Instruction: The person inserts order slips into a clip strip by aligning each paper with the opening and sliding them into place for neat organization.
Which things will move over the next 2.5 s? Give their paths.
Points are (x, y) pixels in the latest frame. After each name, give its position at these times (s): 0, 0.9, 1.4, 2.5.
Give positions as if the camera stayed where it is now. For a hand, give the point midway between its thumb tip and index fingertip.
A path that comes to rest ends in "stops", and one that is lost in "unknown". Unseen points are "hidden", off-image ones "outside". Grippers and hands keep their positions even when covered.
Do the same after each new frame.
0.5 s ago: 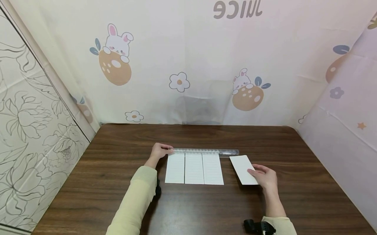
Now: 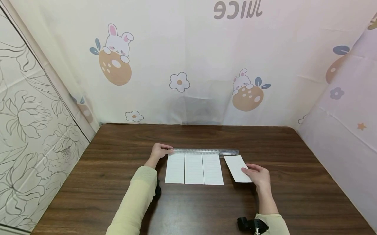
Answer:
right hand: (251, 169) (245, 166) stops

